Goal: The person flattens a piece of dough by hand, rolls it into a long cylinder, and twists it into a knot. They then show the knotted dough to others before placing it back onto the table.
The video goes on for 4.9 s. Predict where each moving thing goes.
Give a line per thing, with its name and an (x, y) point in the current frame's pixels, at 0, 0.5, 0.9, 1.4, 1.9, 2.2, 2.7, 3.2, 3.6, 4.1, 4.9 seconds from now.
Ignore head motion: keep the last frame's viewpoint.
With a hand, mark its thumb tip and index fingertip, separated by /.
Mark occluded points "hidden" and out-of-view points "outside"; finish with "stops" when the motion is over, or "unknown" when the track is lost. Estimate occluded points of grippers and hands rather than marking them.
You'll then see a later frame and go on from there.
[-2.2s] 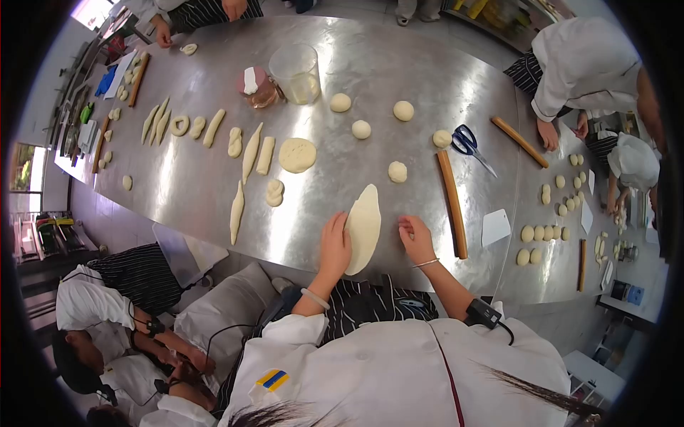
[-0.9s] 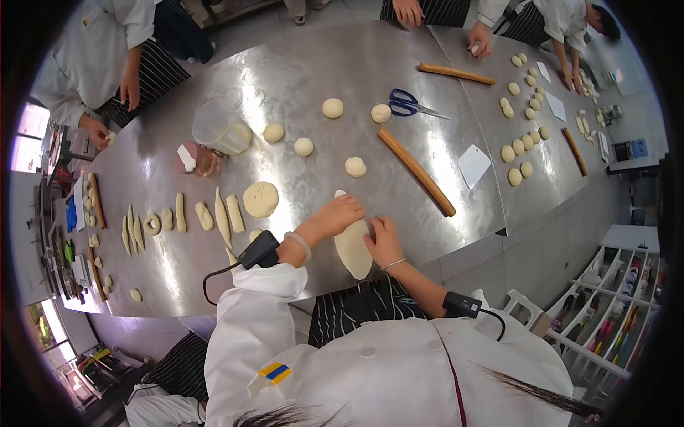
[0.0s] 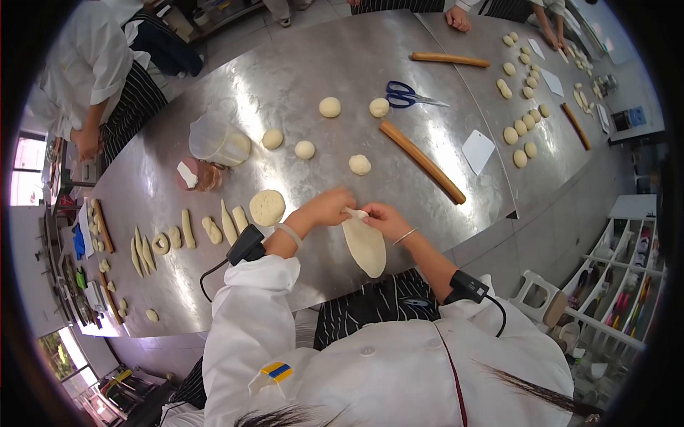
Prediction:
piece of pale dough: (364, 242) (367, 250) (373, 263) (363, 278) (349, 201) (352, 211) stops
left hand: (346, 217)/(348, 212) (358, 233)/(355, 229) (363, 267)/(361, 260) (344, 290)/(346, 285) (315, 226)/(314, 216) (310, 244)/(318, 229) (344, 257)/(347, 235) (366, 253)/(361, 231) (363, 249)/(359, 229) (364, 260)/(361, 239) (354, 260)/(344, 237)
right hand: (363, 221)/(358, 215) (377, 240)/(372, 227) (379, 258)/(377, 244) (383, 275)/(379, 267) (393, 199)/(389, 191) (390, 225)/(379, 220) (380, 234)/(375, 224) (371, 249)/(367, 227) (368, 243)/(363, 224) (382, 251)/(375, 235) (377, 248)/(373, 227)

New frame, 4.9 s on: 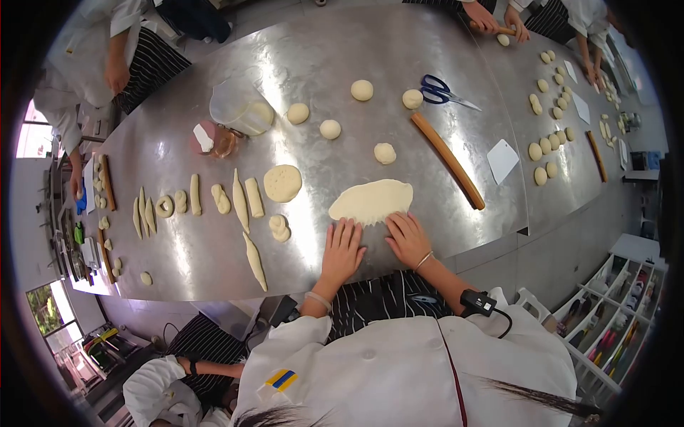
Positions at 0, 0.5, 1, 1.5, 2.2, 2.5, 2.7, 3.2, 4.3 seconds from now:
left hand: (364, 250)/(358, 225) (355, 259)/(347, 232) (367, 259)/(361, 236) (381, 261)/(379, 237) (378, 250)/(379, 228) (351, 201)/(357, 185) (355, 199)/(360, 184) (353, 211)/(361, 197) (354, 237)/(356, 208)
right hand: (390, 241)/(389, 220) (392, 246)/(391, 224) (380, 255)/(378, 234) (396, 252)/(393, 229) (421, 225)/(419, 217) (392, 185)/(388, 175) (389, 187)/(386, 179) (400, 197)/(391, 187) (408, 221)/(403, 192)

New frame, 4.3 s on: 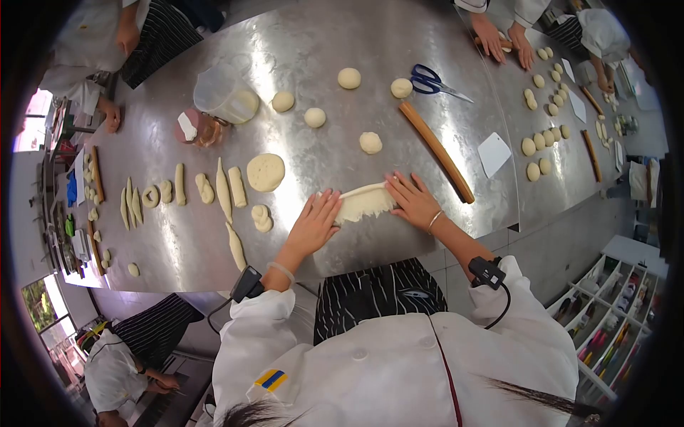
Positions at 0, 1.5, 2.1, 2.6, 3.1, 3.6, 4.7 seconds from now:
piece of pale dough: (364, 200) (363, 209) (362, 215) (366, 224) (366, 247) (368, 226) (358, 199)
left hand: (338, 228)/(339, 199) (348, 231)/(339, 200) (349, 239)/(339, 209) (351, 258)/(349, 232) (368, 273)/(371, 247) (362, 250)/(358, 223) (352, 197)/(341, 168)
right hand: (393, 213)/(388, 183) (386, 220)/(383, 188) (383, 228)/(380, 197) (387, 255)/(385, 228) (377, 268)/(376, 242) (376, 255)/(379, 227) (357, 191)/(362, 163)

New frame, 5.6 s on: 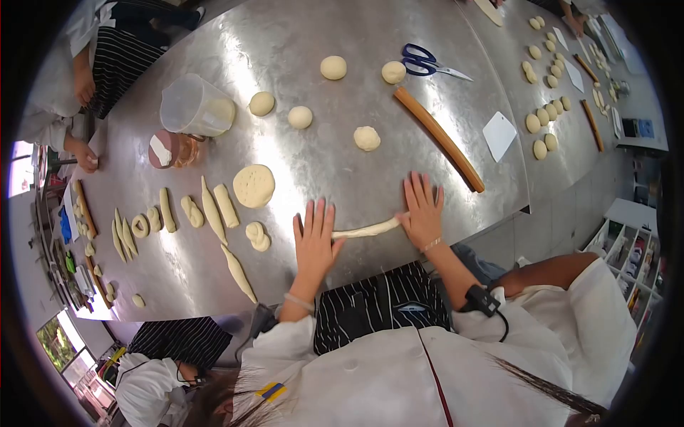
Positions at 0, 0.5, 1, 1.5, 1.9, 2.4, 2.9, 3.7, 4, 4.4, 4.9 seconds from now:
piece of pale dough: (367, 232) (370, 224) (360, 214) (353, 204) (362, 218) (362, 214) (374, 226) (370, 231) (369, 235) (377, 234) (379, 240)
left hand: (344, 236)/(330, 206) (370, 217)/(364, 192) (348, 198)/(339, 168) (329, 186)/(319, 160) (356, 250)/(349, 218) (349, 239)/(346, 205) (373, 225)/(364, 191) (341, 264)/(336, 235) (326, 230)/(315, 202) (350, 261)/(350, 240) (349, 260)/(350, 249)
right hand: (395, 212)/(409, 180) (371, 214)/(371, 191) (364, 193)/(366, 169) (369, 179)/(368, 161) (370, 246)/(370, 212) (380, 238)/(380, 206) (375, 207)/(373, 180) (401, 255)/(404, 224) (405, 198)/(414, 167) (408, 230)/(405, 218) (404, 239)/(398, 227)

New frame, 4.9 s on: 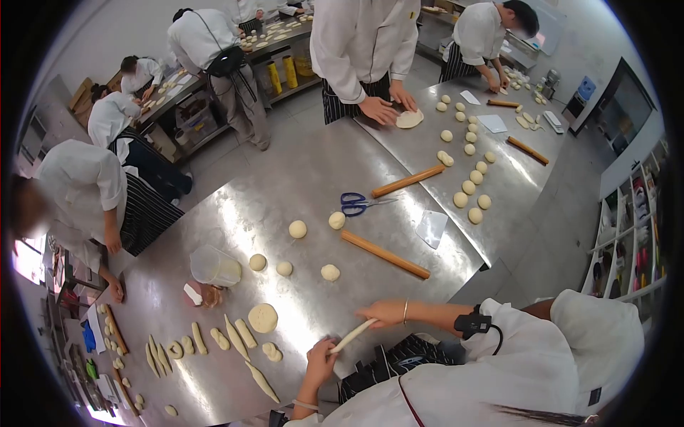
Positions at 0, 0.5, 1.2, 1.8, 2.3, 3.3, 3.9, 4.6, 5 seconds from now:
piece of pale dough: (354, 334) (325, 307) (306, 314) (276, 308) (297, 242) (322, 233) (340, 263) (413, 270) (438, 239)
left hand: (338, 353)/(336, 345) (333, 321)/(328, 303) (329, 329)/(309, 295) (315, 361)/(242, 314) (327, 304)/(273, 248) (358, 279)/(343, 237) (367, 323)/(297, 253) (454, 349)/(312, 302) (480, 319)/(483, 213)
right hand: (370, 328)/(364, 322) (329, 295)/(324, 294) (314, 304)/(295, 306) (282, 247)/(258, 230) (289, 175)/(267, 161) (347, 189)/(321, 215) (364, 162)/(334, 211) (387, 134)/(368, 98) (369, 208)/(346, 168)

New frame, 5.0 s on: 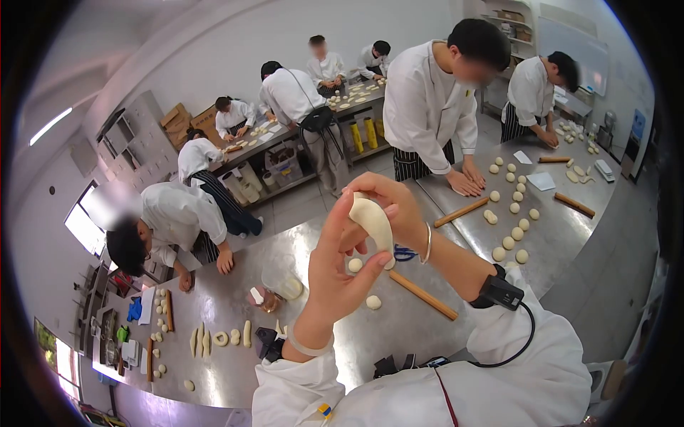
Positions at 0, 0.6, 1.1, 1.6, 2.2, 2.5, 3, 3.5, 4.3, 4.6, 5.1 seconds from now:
piece of pale dough: (372, 219) (377, 205) (357, 203) (345, 217) (327, 259) (331, 273) (351, 275) (362, 254) (355, 258) (358, 264) (363, 266)
left hand: (389, 257)/(346, 191) (365, 203)/(371, 178) (347, 202)/(349, 178) (330, 212)/(329, 185) (308, 257)/(298, 233) (313, 273)/(311, 263) (359, 281)/(343, 284) (358, 281)/(364, 256) (343, 280)/(320, 238) (355, 280)/(326, 239) (373, 289)/(381, 277)
right hand: (356, 211)/(349, 195) (354, 225)/(356, 217) (352, 245)/(342, 234) (355, 256)/(352, 240) (345, 297)/(351, 277) (364, 282)/(376, 249) (367, 258)/(373, 244) (363, 269)/(375, 245) (370, 275)/(368, 253) (374, 283)/(368, 262) (376, 269)/(369, 250)

